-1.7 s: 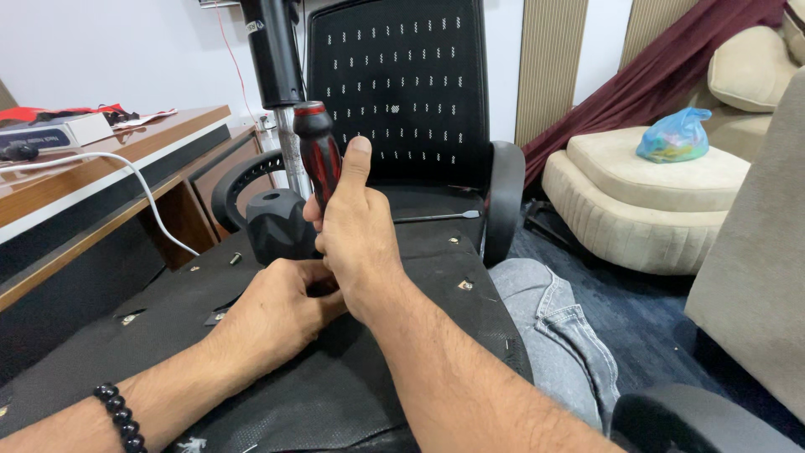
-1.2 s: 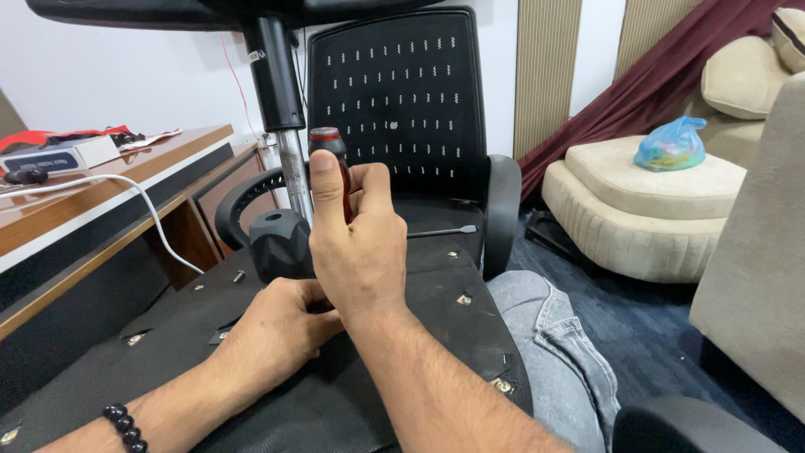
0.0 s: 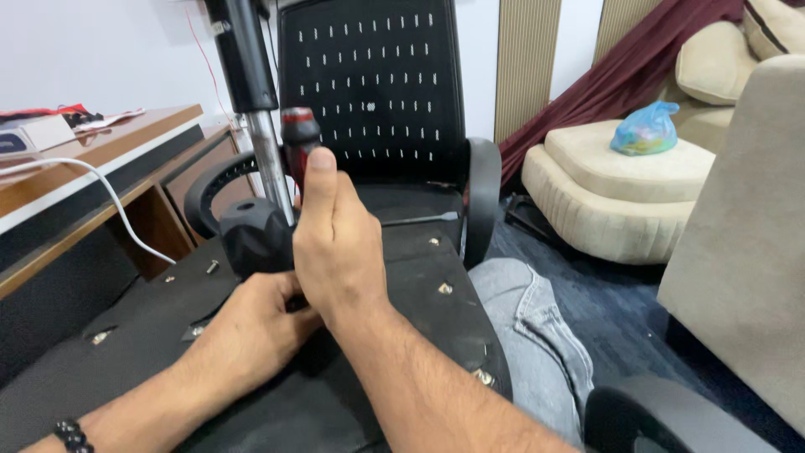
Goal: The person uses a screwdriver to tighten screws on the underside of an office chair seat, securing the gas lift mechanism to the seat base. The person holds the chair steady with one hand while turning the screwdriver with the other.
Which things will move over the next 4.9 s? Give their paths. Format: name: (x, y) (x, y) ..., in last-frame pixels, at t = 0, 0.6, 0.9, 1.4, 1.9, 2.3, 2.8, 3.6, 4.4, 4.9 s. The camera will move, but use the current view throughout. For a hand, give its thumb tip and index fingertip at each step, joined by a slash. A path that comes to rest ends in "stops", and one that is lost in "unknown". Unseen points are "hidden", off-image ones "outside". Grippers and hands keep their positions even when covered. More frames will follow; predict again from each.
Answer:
red and black screwdriver: (301, 170) (311, 172) (293, 165) (301, 174) (324, 178) (308, 178) (307, 162) (286, 168) (283, 186) (282, 184)
left hand: (334, 307)/(335, 304) (331, 306)/(323, 319) (326, 306)/(327, 306) (337, 299)/(338, 295) (338, 307)/(336, 297) (336, 307)/(330, 303) (333, 310)/(332, 312) (328, 313)/(313, 326) (330, 310)/(311, 331) (332, 307)/(316, 324)
right hand: (323, 160)/(302, 196) (299, 169)/(309, 210) (275, 165)/(306, 204) (279, 185)/(332, 193) (285, 182)/(314, 219) (284, 193)/(330, 210) (306, 171)/(309, 197) (294, 182)/(296, 213) (266, 206)/(305, 218) (264, 204)/(306, 217)

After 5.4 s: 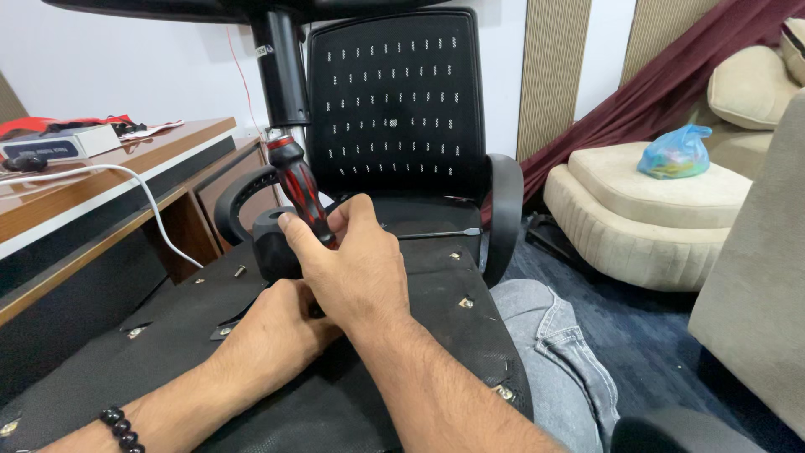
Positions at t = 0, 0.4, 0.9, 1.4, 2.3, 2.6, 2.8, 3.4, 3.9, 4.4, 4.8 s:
red and black screwdriver: (304, 199) (305, 198) (306, 198) (304, 198) (301, 201) (304, 200) (302, 198) (302, 197) (304, 196) (323, 193) (319, 194)
left hand: (353, 315)/(333, 336) (353, 317)/(335, 336) (352, 319)/(333, 337) (354, 316)/(337, 333) (354, 316)/(336, 329) (351, 317)/(334, 333) (353, 316)/(338, 333) (352, 319)/(337, 331) (349, 315)/(337, 331) (355, 309)/(348, 327) (354, 310)/(347, 325)
right hand: (287, 222)/(327, 233) (289, 220)/(327, 231) (291, 220)/(328, 231) (289, 220)/(327, 232) (286, 231)/(332, 236) (286, 228)/(324, 232) (288, 226)/(321, 229) (286, 226)/(320, 233) (289, 226)/(319, 238) (307, 206)/(334, 221) (305, 212)/(328, 228)

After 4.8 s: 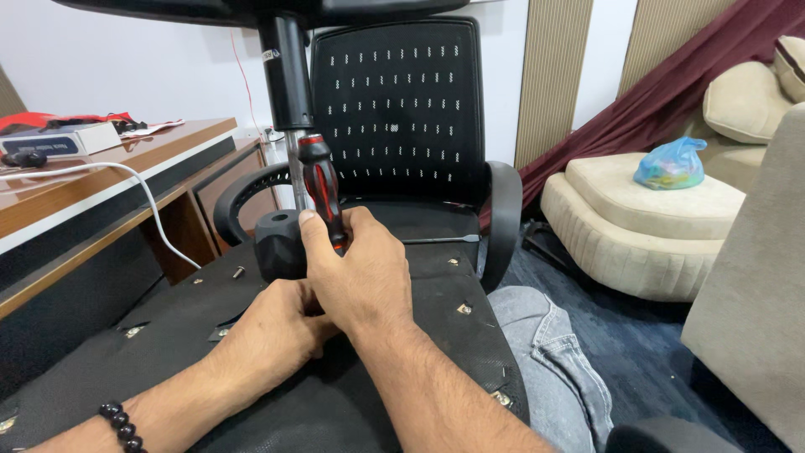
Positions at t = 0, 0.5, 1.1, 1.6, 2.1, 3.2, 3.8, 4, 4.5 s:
red and black screwdriver: (323, 199) (328, 193) (314, 187) (334, 194) (328, 197) (342, 208) (323, 198) (331, 197) (342, 201)
left hand: (354, 314)/(346, 328) (355, 311)/(345, 330) (355, 311)/(347, 326) (359, 322)/(345, 332) (359, 317)/(344, 329) (348, 321)/(336, 347) (345, 312)/(335, 337) (345, 321)/(332, 345) (349, 321)/(345, 329)
right hand: (309, 216)/(330, 232) (319, 213)/(329, 227) (319, 202)/(324, 200) (313, 207)/(354, 214) (311, 213)/(347, 216) (298, 198)/(336, 219) (305, 213)/(345, 212) (313, 202)/(343, 195) (315, 205)/(351, 215)

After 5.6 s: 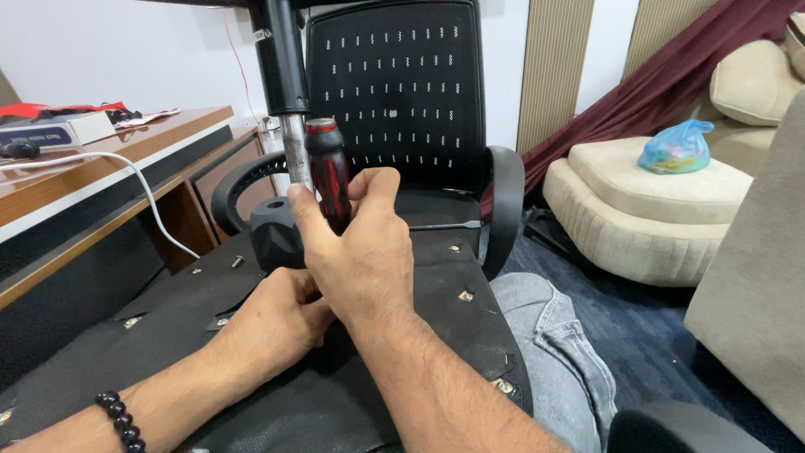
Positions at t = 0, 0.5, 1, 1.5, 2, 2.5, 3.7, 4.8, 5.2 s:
red and black screwdriver: (331, 184) (301, 179) (332, 186) (360, 181) (356, 174) (338, 143) (320, 147) (312, 166) (301, 173)
left hand: (355, 293)/(342, 325) (347, 303)/(337, 325) (345, 293)/(333, 318) (362, 299)/(357, 306) (361, 304)/(363, 298) (363, 307)/(357, 296) (354, 301)/(344, 309) (335, 302)/(334, 298) (338, 305)/(327, 333)
right hand: (299, 193)/(350, 195) (323, 176)/(313, 225) (299, 186)/(341, 188) (328, 165)/(341, 198) (389, 158)/(338, 223) (347, 165)/(334, 218) (336, 167)/(327, 217) (297, 168)/(306, 192) (326, 163)/(297, 211)

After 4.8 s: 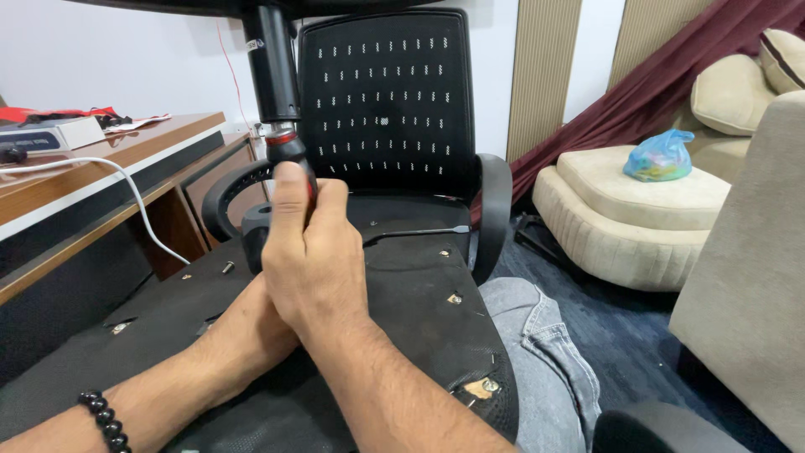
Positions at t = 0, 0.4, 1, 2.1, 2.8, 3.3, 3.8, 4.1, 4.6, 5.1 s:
red and black screwdriver: (303, 172) (292, 180) (351, 183) (329, 181) (325, 192) (348, 192) (316, 195) (314, 191) (286, 208) (312, 201)
left hand: (326, 306)/(325, 302) (328, 309)/(318, 337) (348, 303)/(348, 319) (337, 311)/(342, 313) (330, 311)/(320, 338) (332, 310)/(325, 338) (326, 318)/(324, 320) (287, 309)/(276, 321) (322, 314)/(326, 312) (323, 319)/(317, 328)
right hand: (289, 174)/(297, 198) (317, 170)/(289, 217) (335, 166)/(322, 216) (315, 201)/(320, 195) (309, 220)/(339, 215) (323, 215)/(341, 228) (300, 223)/(325, 256) (313, 210)/(328, 196) (284, 240)/(315, 203) (293, 231)/(338, 214)

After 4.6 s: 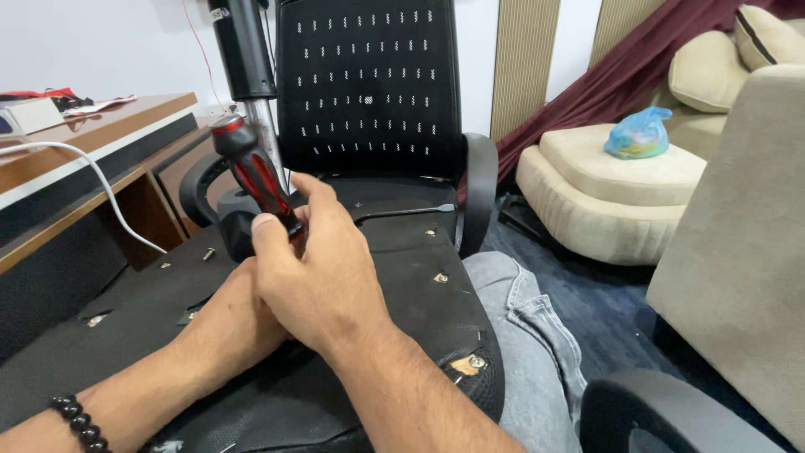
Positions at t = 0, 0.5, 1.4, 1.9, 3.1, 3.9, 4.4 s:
red and black screwdriver: (264, 189) (292, 181) (317, 168) (313, 167) (287, 161) (313, 171) (318, 157)
left hand: (308, 298)/(312, 296) (309, 303)/(303, 313) (328, 293)/(326, 289) (321, 293)/(320, 293) (316, 285)/(312, 310) (321, 286)/(321, 307) (326, 288)/(326, 303)
right hand: (263, 223)/(295, 183) (273, 212)/(320, 194) (303, 195)/(345, 202) (300, 191)/(332, 199) (302, 183)/(312, 204) (288, 185)/(327, 189) (321, 179)/(329, 175)

